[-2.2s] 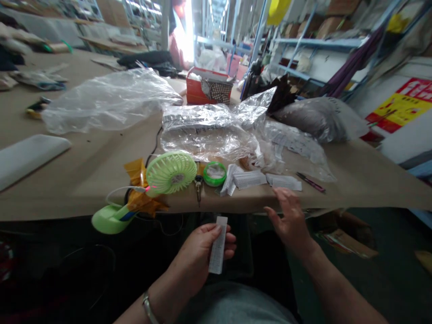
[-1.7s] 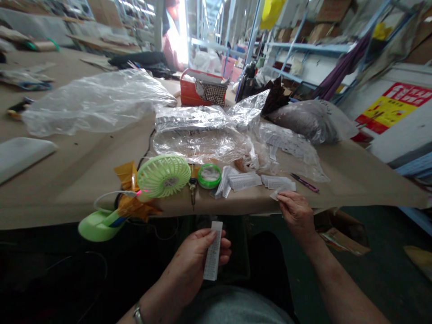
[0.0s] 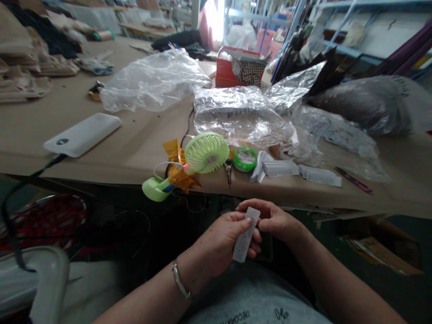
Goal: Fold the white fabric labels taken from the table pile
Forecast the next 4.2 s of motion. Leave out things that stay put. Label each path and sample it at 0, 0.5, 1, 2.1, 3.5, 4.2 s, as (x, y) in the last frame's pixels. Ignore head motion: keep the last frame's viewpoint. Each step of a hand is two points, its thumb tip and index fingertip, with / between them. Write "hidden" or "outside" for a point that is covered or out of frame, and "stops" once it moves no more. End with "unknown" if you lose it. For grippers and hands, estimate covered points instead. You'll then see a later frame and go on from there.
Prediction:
white fabric label bunch: (246, 235) (243, 235) (238, 231) (229, 209) (230, 212) hidden
left hand: (256, 218)/(260, 229) (255, 219)/(256, 228) (247, 215)/(251, 222) (228, 195)/(233, 200) (228, 199)/(233, 207) (249, 206)/(250, 210)
right hand: (257, 228)/(241, 208) (249, 223)/(240, 208) (251, 215)/(244, 201) (234, 194)/(234, 198) (257, 197)/(255, 199) (268, 192)/(263, 193)

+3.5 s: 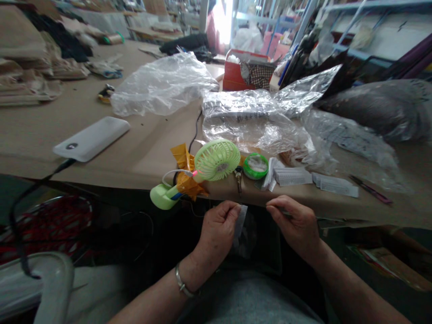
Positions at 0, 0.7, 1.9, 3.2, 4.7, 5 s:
white fabric label bunch: hidden (276, 190) (261, 231) (255, 234) (252, 230) (252, 231)
left hand: (239, 208)/(243, 217) (261, 217)/(262, 220) (268, 217)/(274, 221) (263, 220)/(265, 223) (262, 221)/(261, 224) (264, 223)/(263, 227)
right hand: (269, 208)/(267, 210) (281, 202)/(275, 203) (292, 208)/(287, 208) (320, 203)/(319, 191) (255, 251)/(247, 258) (255, 252)/(245, 259)

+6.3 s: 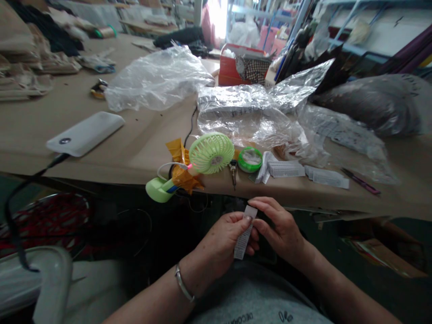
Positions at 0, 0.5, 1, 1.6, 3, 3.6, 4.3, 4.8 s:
white fabric label bunch: (245, 233) (240, 229) (238, 207) (234, 210) (232, 210) (233, 210) (234, 213) (239, 229)
left hand: (255, 218)/(258, 226) (249, 213)/(254, 222) (242, 207)/(246, 211) (232, 195)/(239, 199) (232, 195)/(238, 200) (232, 195)/(237, 199) (234, 199)/(239, 204) (237, 218)/(243, 221)
right hand: (256, 221)/(249, 206) (250, 208)/(249, 211) (242, 202)/(244, 207) (240, 194)/(240, 199) (239, 194)/(239, 198) (239, 193)/(239, 196) (243, 200)/(240, 203) (250, 168)/(249, 157)

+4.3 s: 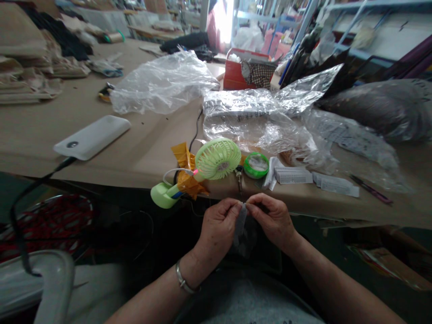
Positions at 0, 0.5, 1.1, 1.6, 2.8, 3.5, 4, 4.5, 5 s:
white fabric label bunch: (240, 221) (244, 237) hidden hidden hidden hidden hidden hidden hidden
white fabric label bunch: hidden hidden (273, 183) (266, 217) (270, 231) (261, 234) (261, 237) (257, 235) (262, 248)
white fabric label: hidden hidden hidden hidden (352, 186) (343, 191) (271, 236) hidden hidden
left hand: (240, 207)/(245, 212) (242, 225)/(248, 228) (249, 222)/(253, 224) (274, 208)/(273, 211) (280, 219)/(278, 222) (265, 219)/(268, 222) (274, 222)/(273, 225) (268, 218)/(266, 224) (272, 225)/(277, 235)
right hand: (249, 208)/(246, 211) (257, 174)/(256, 163) (276, 196)/(270, 191) (278, 236)/(271, 234) (273, 245)/(265, 248) (331, 203)/(327, 198) (271, 252)/(264, 255) (264, 251)/(259, 254) (267, 220)/(267, 225)

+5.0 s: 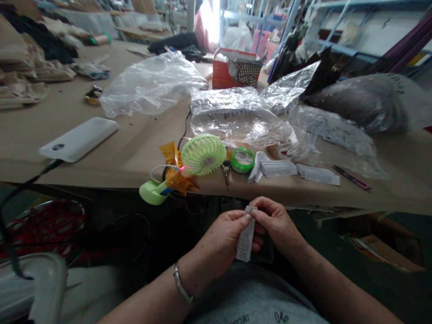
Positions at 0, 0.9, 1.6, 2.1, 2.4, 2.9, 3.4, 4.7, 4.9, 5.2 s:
white fabric label bunch: (246, 236) (243, 234) (239, 235) (235, 210) (230, 209) (230, 208) (230, 209) (235, 231) hidden hidden
white fabric label bunch: hidden hidden hidden hidden hidden hidden hidden hidden (258, 180) (255, 201)
left hand: (256, 214)/(261, 223) (253, 218)/(255, 225) (249, 217)/(252, 224) (241, 212)/(244, 217) (228, 201)/(234, 203) (225, 196)/(232, 201) (225, 195)/(231, 200) (236, 212)/(241, 209) (238, 212)/(243, 214) (252, 198)/(258, 205)
right hand: (251, 210)/(252, 215) (250, 219)/(243, 205) (246, 212)/(245, 216) (236, 206)/(239, 210) (232, 199)/(233, 203) (231, 195)/(231, 199) (231, 194)/(231, 198) (260, 189)/(257, 177) (263, 188)/(258, 186) (261, 215)/(255, 216)

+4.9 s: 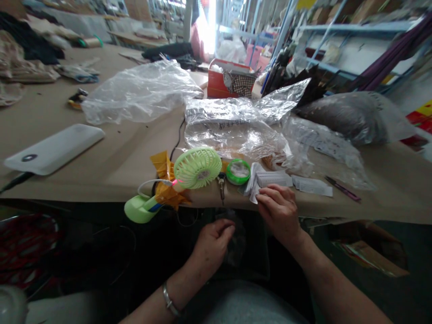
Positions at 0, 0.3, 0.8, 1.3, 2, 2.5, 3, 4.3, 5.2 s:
white fabric label bunch: (254, 193) (252, 217) (243, 236) (248, 241) (243, 241) (241, 243) (238, 241) (242, 258) (231, 249)
white fabric label: hidden hidden (274, 180) (250, 231) hidden hidden hidden hidden hidden
white fabric label: hidden hidden hidden (315, 185) (315, 185) (315, 190) (239, 240) hidden hidden
left hand: (234, 228)/(240, 229) (249, 214)/(255, 221) (247, 222)/(251, 222) (255, 225)/(258, 226) (250, 225)/(252, 227) (248, 226)/(251, 229) (245, 228)/(244, 229) (254, 239)/(256, 252) (242, 232)/(247, 239)
right hand: (259, 201)/(255, 199) (259, 232)/(253, 233) (268, 200)/(266, 188) (259, 245)/(252, 249) (295, 203)/(307, 185) (313, 204)/(309, 203) (244, 252)/(240, 257) (256, 247)/(241, 236) (240, 233)/(232, 218)

